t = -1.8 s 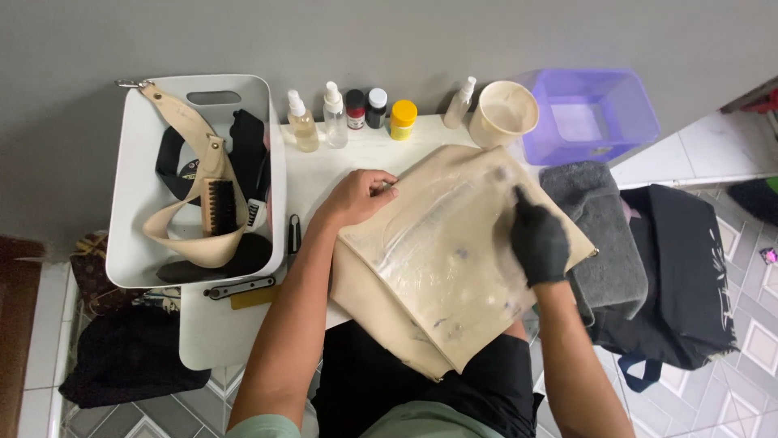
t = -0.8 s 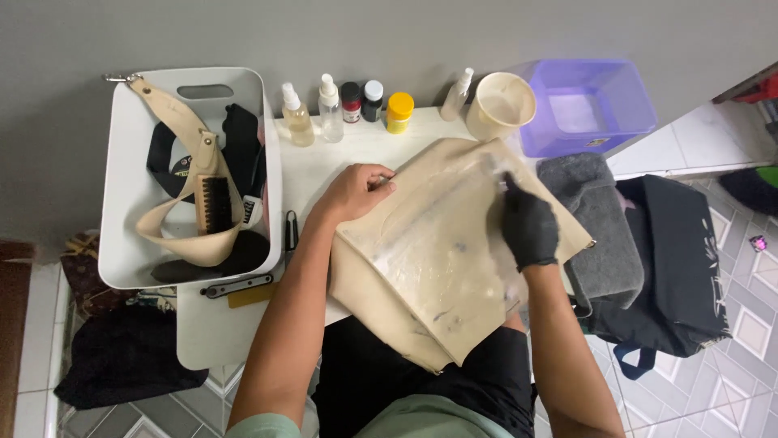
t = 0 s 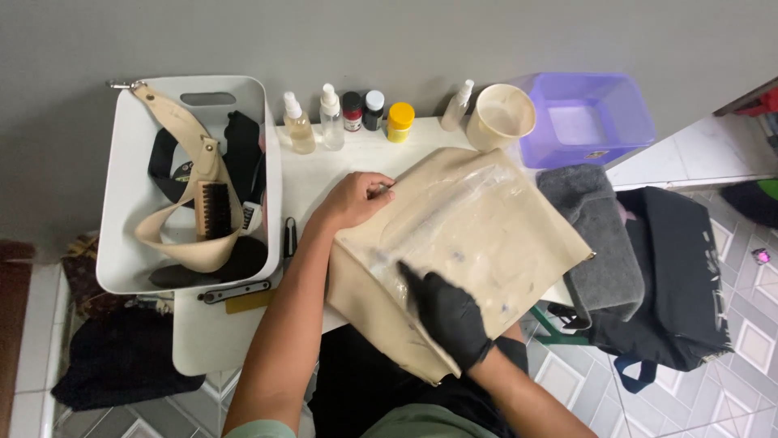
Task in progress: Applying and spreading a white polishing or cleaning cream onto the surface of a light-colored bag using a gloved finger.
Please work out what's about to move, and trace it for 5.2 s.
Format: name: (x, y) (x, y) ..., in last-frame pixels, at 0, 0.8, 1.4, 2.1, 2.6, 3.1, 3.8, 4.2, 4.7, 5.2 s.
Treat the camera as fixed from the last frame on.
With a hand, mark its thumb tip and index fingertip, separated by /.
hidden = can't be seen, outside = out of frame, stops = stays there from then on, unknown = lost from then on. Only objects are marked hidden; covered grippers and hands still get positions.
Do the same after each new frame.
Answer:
small clear toothbrush: (385, 258) (470, 191) (489, 175) (438, 213) (465, 196) (474, 192) (382, 261) (457, 200) (474, 189) (489, 183)
right hand: (417, 291)/(406, 272) (483, 228)/(480, 215) (504, 205)/(501, 184) (463, 250)/(460, 230) (481, 227)/(477, 212) (493, 222)/(487, 208) (401, 286)/(404, 281) (476, 232)/(471, 217) (495, 219)/(487, 195) (507, 216)/(503, 195)

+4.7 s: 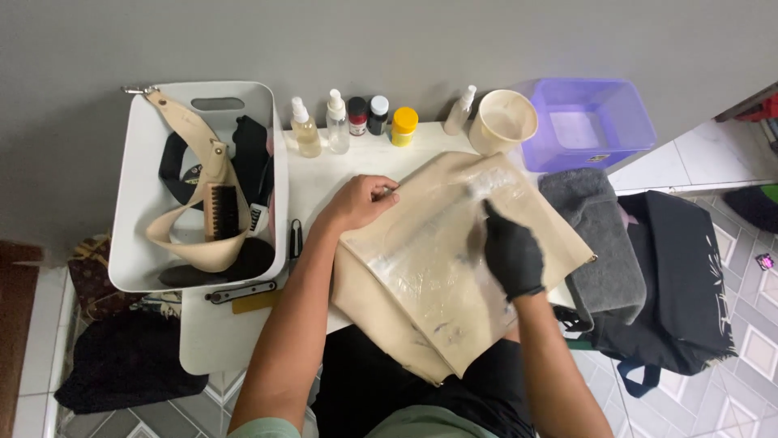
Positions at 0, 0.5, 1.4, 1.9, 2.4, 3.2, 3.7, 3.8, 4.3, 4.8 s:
small clear toothbrush: (475, 193) (490, 187) (412, 247) (390, 259) (384, 271) (481, 196) (467, 203) (461, 204) (475, 191) (484, 190)
right hand: (496, 222)/(488, 199) (507, 219)/(503, 199) (435, 283)/(424, 263) (425, 288)/(416, 274) (418, 300)/(399, 279) (498, 225)/(494, 205) (485, 252)/(481, 209) (482, 252)/(473, 212) (492, 230)/(486, 202) (502, 229)/(496, 200)

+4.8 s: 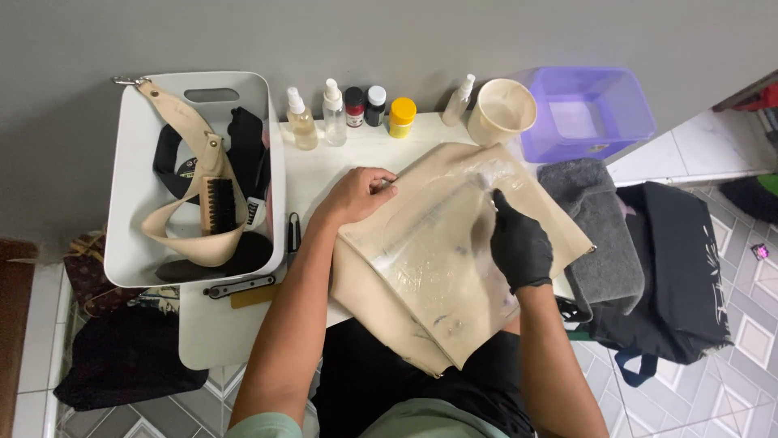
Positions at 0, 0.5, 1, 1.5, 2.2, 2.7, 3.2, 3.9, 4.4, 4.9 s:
small clear toothbrush: (484, 181) (469, 188) (446, 206) (423, 227) (484, 183) (479, 184) (462, 196) (469, 191) (480, 181) (484, 178)
right hand: (503, 220)/(496, 191) (489, 221)/(483, 214) (464, 234)/(461, 223) (453, 257)/(444, 241) (502, 217)/(496, 193) (499, 221)/(490, 190) (479, 227)/(475, 217) (490, 228)/(483, 197) (497, 213)/(492, 191) (501, 209)/(496, 188)

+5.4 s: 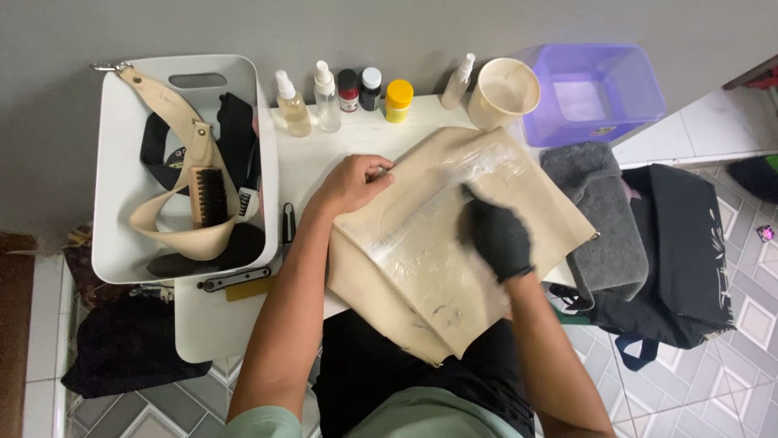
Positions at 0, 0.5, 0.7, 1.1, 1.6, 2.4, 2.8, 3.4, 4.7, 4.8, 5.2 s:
small clear toothbrush: (457, 178) (440, 194) (475, 171) (462, 166) (443, 173) (388, 199) (436, 161) (413, 171) (389, 243) (455, 196) (390, 264)
left hand: (388, 176)/(392, 171) (386, 177)/(392, 171) (386, 177)/(391, 171) (385, 170)/(393, 171) (380, 150)/(388, 170) (380, 144)/(384, 185) (371, 145)/(392, 167) (372, 145)/(393, 168) (387, 173)/(393, 169) stops
right hand: (473, 207)/(468, 194) (461, 227)/(457, 219) (489, 210)/(484, 196) (473, 206)/(470, 192) (462, 208)/(459, 191) (422, 229)/(415, 204) (449, 194)/(439, 167) (432, 205)/(422, 176) (419, 276)/(413, 255) (463, 229)/(465, 208) (423, 296)/(409, 278)

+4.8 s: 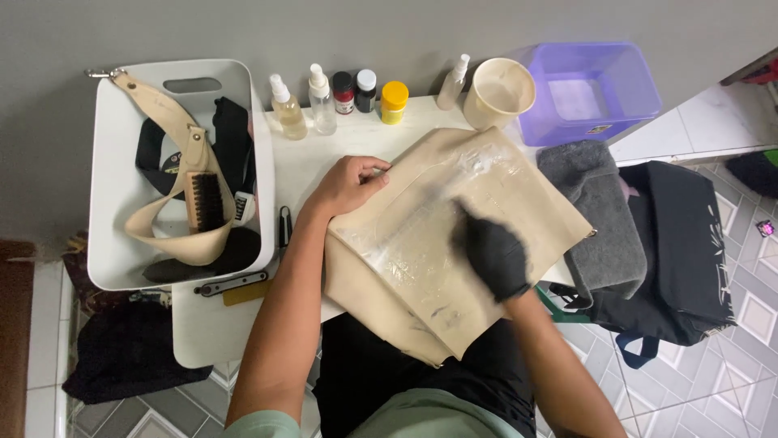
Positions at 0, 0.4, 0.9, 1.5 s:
small clear toothbrush: (451, 196) (387, 265) (388, 262) (400, 253)
right hand: (460, 230)/(462, 208) (421, 297)/(407, 279) (428, 292)/(408, 266) (442, 288)/(413, 256)

